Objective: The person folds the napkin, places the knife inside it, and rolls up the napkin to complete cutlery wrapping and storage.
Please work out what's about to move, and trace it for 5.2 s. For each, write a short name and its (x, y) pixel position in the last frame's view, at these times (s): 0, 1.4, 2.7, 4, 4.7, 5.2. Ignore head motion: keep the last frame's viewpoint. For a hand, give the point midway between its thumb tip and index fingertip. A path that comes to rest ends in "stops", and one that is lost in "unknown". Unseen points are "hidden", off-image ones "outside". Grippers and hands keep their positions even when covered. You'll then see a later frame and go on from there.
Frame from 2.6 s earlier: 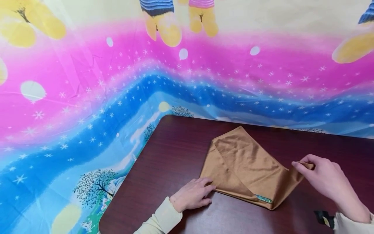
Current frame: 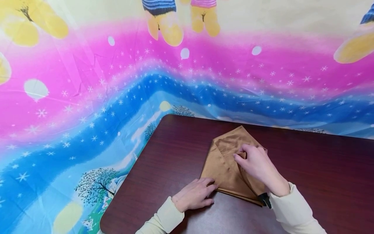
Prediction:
left hand: (218, 195) (210, 171) (204, 178) (206, 189) (206, 184) (206, 180)
right hand: (239, 157) (214, 169) (256, 198) (258, 202) (263, 204) (266, 197)

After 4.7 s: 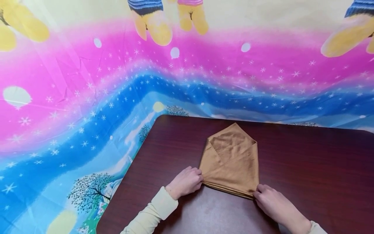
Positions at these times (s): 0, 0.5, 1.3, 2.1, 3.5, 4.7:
left hand: (202, 184) (202, 179) (204, 173) (206, 172) (200, 179) (201, 172)
right hand: (259, 200) (262, 193) (260, 184) (262, 183) (259, 192) (258, 185)

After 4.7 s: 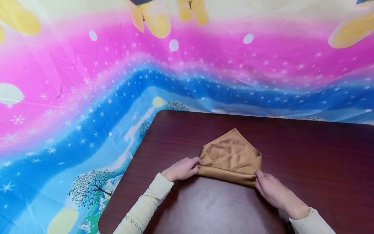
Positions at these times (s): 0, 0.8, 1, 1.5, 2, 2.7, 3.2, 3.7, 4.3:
right hand: (259, 181) (262, 182) (263, 183) (260, 187) (260, 188) (263, 183) (262, 179) (263, 175) (263, 174)

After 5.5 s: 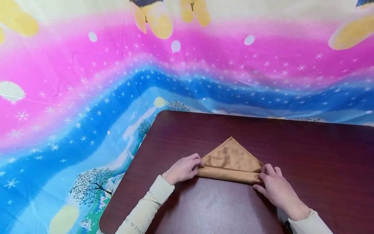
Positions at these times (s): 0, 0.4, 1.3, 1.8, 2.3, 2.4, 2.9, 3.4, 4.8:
right hand: (259, 184) (261, 185) (262, 183) (263, 178) (264, 176) (264, 177) (263, 174) (264, 172) (261, 176)

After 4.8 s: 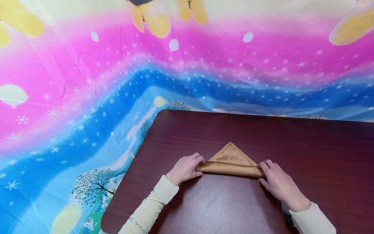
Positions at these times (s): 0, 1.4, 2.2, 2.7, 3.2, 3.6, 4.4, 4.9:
left hand: (205, 170) (204, 160) (204, 158) (204, 162) (205, 166) (205, 164) (205, 155) (206, 153)
right hand: (261, 174) (262, 167) (264, 168) (262, 167) (260, 172) (261, 170) (261, 160) (262, 160)

